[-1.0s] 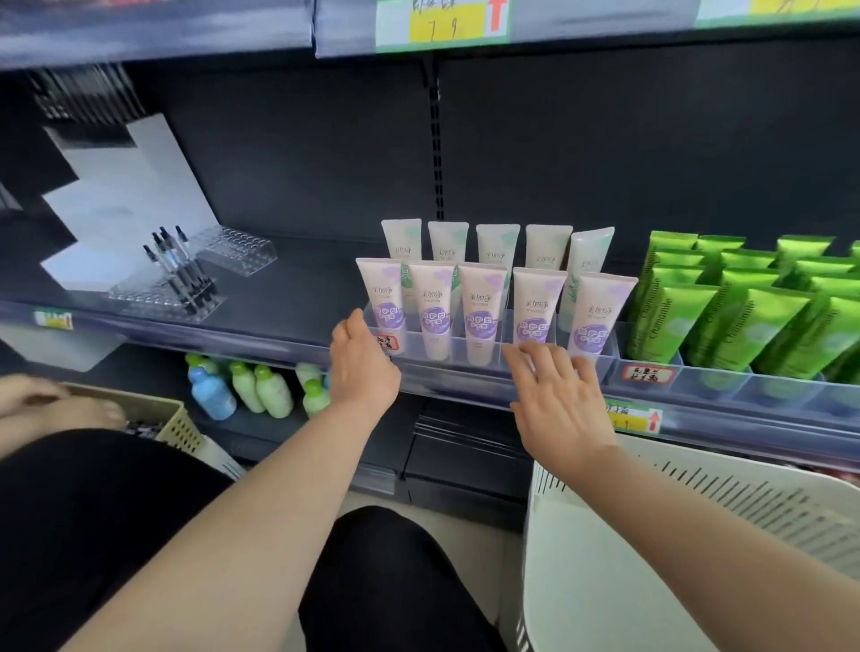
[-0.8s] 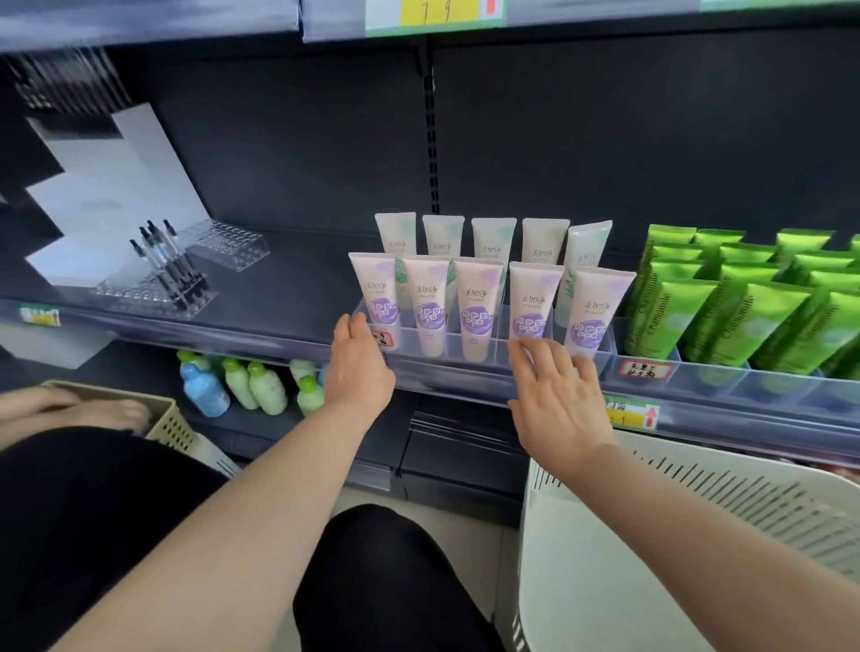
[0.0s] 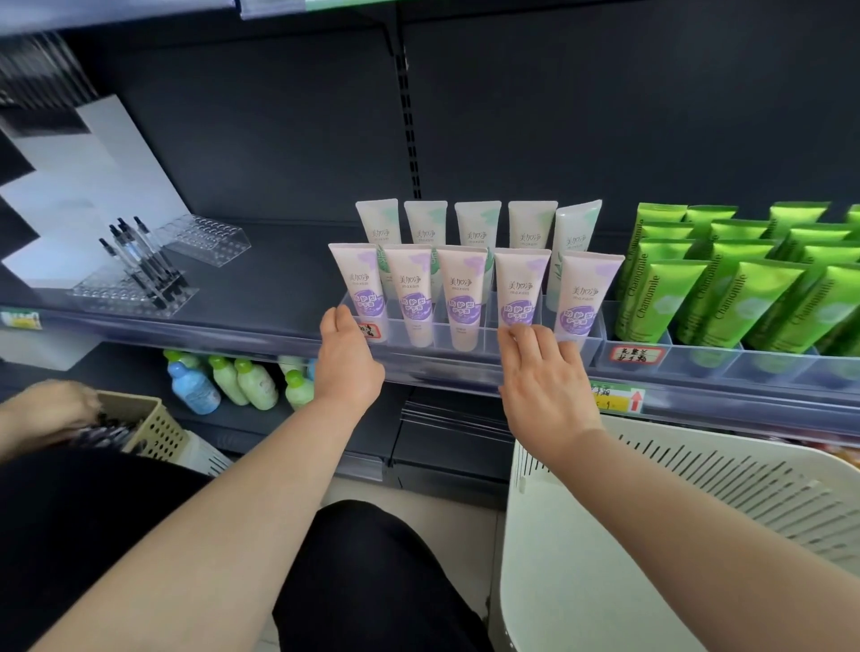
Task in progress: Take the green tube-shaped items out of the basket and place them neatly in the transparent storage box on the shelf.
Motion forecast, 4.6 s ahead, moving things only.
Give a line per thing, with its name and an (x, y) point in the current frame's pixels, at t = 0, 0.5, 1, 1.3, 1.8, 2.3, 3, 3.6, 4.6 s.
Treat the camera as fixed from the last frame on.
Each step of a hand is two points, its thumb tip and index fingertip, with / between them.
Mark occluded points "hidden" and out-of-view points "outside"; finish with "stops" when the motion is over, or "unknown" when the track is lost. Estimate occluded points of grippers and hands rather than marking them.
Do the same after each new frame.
transparent storage box with pale purple and white tubes: (468, 329) (468, 329) (494, 333) (504, 332) (516, 333) stops
left hand: (361, 364)/(340, 308) (363, 362)/(340, 307) (384, 364)/(364, 307) (393, 366)/(372, 308) (403, 368)/(382, 309) (406, 374)/(392, 312) (502, 417)/(501, 349) (584, 426)/(622, 374) (556, 404)/(616, 371)
right hand: (517, 386)/(515, 335) (525, 377)/(516, 340) (547, 383)/(545, 340) (558, 382)/(555, 344) (578, 382)/(568, 346) (589, 386)/(576, 346) (660, 427)/(645, 364) (753, 444)/(756, 384) (734, 424)/(749, 375)

